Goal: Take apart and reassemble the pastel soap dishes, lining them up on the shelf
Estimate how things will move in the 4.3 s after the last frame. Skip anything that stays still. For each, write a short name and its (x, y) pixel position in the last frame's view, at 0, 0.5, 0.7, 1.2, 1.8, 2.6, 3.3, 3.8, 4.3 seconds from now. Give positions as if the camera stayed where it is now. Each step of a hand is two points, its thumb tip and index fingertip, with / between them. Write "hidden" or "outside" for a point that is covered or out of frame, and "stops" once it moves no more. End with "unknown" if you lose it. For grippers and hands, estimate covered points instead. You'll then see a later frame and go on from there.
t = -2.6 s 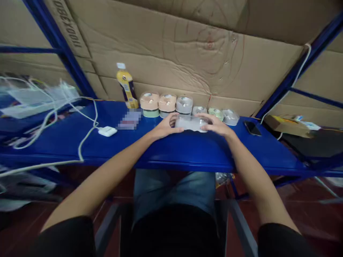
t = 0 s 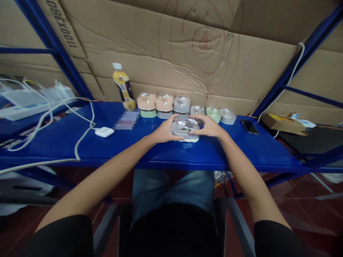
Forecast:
right hand: (189, 134)/(186, 118) (184, 139)/(182, 120) (184, 139)/(182, 119) (183, 139)/(181, 120) (183, 139)/(181, 120) (184, 139)/(182, 120) (186, 139)/(181, 120) (186, 137)/(183, 120) (187, 144)/(182, 121)

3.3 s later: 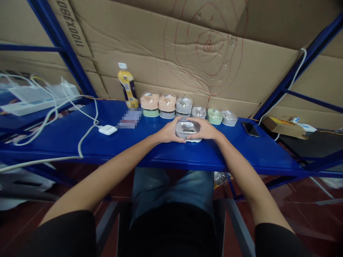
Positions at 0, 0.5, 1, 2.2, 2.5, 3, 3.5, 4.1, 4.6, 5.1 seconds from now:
grey soap dish: (188, 133) (188, 132) (186, 133) (228, 111) (234, 112) (231, 112) stops
grey soap dish: (199, 113) (199, 113) (199, 113) (199, 113) (199, 113) (198, 129) (188, 132) (187, 121) (174, 121) (189, 131)
clear soap dish lid: (188, 127) (189, 126) (186, 128) (228, 107) (229, 107) stops
clear soap dish lid: (199, 111) (199, 111) (199, 111) (199, 111) (199, 109) (198, 126) (188, 126) (213, 113) (212, 114) (191, 124)
left hand: (186, 143)/(186, 118) (186, 143)/(185, 117) (185, 142)/(184, 119) (190, 115)/(193, 105) (202, 124)/(205, 112) (198, 140)/(194, 124) (186, 143)/(186, 118) (183, 128)/(183, 124) (172, 126)/(170, 123) (187, 138)/(185, 117)
right hand: (187, 139)/(183, 120) (188, 137)/(185, 120) (188, 144)/(184, 121) (224, 107)/(236, 106) (216, 106)/(220, 104) (198, 137)/(193, 117) (184, 134)/(187, 120) (204, 113)/(206, 111) (203, 115)/(205, 115) (187, 134)/(188, 117)

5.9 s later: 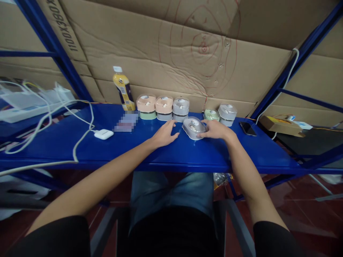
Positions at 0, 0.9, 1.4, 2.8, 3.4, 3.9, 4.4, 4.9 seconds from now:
grey soap dish: (195, 129) (197, 115) stops
grey soap dish: (181, 107) (184, 106) (184, 106) (186, 132) (172, 120) (186, 133) (185, 135) (202, 109)
clear soap dish lid: (195, 126) (197, 112) stops
clear soap dish lid: (181, 104) hidden hidden (208, 116) (205, 118) (187, 128) (186, 130) (202, 105)
left hand: (178, 133)/(177, 123) (192, 111)/(185, 100) (189, 110)/(188, 101) (181, 140)/(184, 134) (171, 126)/(170, 122) (184, 143)/(181, 119) (184, 146)/(183, 122) (179, 131)/(179, 115)
right hand: (196, 137)/(197, 126) (200, 121)/(203, 123) (203, 120)/(205, 123) (201, 116)/(202, 112) (199, 123)/(202, 117) (185, 139)/(181, 121) (183, 143)/(178, 124) (198, 114)/(205, 101)

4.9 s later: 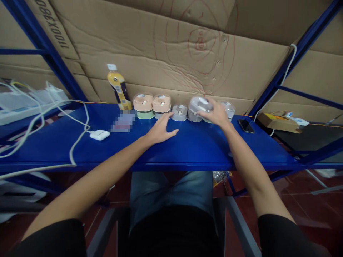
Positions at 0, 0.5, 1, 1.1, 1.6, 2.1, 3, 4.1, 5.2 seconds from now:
grey soap dish: (200, 107) (209, 108) (212, 108) stops
grey soap dish: (179, 113) (179, 112) (180, 128) (181, 129) (180, 133) (177, 122) (180, 133) (182, 115) (183, 113)
clear soap dish lid: (200, 104) (209, 104) (212, 105) stops
clear soap dish lid: (179, 109) (180, 109) (180, 124) (181, 125) (180, 128) (197, 113) (180, 129) (180, 112) (181, 109)
cream soap dish base: hidden hidden hidden hidden (182, 143) (180, 136) (183, 142) hidden hidden
left hand: (178, 130)/(177, 113) (185, 124)/(186, 111) (183, 135)/(177, 120) (181, 139)/(179, 120) (176, 143)/(177, 118) (175, 132)/(176, 128) (179, 143)/(177, 118) (183, 121)/(180, 114) (172, 108)/(169, 96)
right hand: (196, 113)/(203, 99) (204, 106)/(215, 104) (180, 130)/(180, 115) (177, 141)/(175, 118) (177, 135)/(179, 121) (195, 116)/(197, 113) (177, 142)/(175, 123) (195, 118)/(197, 115) (196, 117)/(197, 116)

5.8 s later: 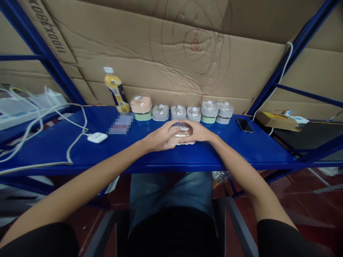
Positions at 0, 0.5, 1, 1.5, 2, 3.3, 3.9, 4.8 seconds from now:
peach soap dish: (180, 136) (178, 134) (175, 128) (170, 126) (178, 134) (180, 107) (195, 106) (194, 107)
clear soap dish lid: (182, 130) (192, 118) (204, 110) (197, 115) (179, 129) (180, 103) (195, 102) (194, 103)
left hand: (176, 144)/(183, 130) (177, 143)/(177, 124) (172, 134)/(176, 129) (169, 132)/(171, 126) (177, 144)/(174, 118) (185, 115)/(171, 100) (203, 109)/(193, 100) (170, 121)/(169, 114)
right hand: (179, 142)/(176, 124) (185, 127)/(186, 114) (196, 112)/(200, 108) (193, 118)/(193, 114) (177, 142)/(174, 123) (208, 101)/(205, 101) (217, 98)/(209, 103) (209, 103)/(204, 109)

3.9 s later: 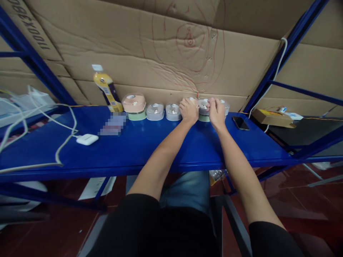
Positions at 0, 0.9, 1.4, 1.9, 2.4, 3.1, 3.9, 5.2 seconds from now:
grey soap dish: (155, 112) (156, 112) (167, 133) (170, 135) (167, 124) (171, 132) (166, 131) (155, 112)
peach soap dish: (134, 104) (134, 104) (134, 104) (134, 104) (134, 104) (134, 104) (134, 104) (144, 94)
clear soap dish lid: (155, 109) (157, 108) (168, 128) (172, 124) (191, 118) (189, 119) (167, 127) (155, 109)
cream soap dish base: hidden hidden hidden (171, 145) (170, 140) (170, 140) (165, 141) hidden
left hand: (198, 107)/(188, 98) (165, 121)/(164, 113) (171, 144)/(172, 120) (171, 144)/(170, 119) (165, 129)/(167, 126) (171, 138)/(170, 123) (169, 140)/(162, 124) (152, 104)/(136, 87)
right hand: (212, 96)/(204, 101) (204, 101)/(200, 107) (169, 147)/(166, 120) (173, 131)/(175, 118) (187, 124)/(191, 115) (185, 127)/(186, 114) (170, 137)/(170, 119) (178, 121)/(179, 114)

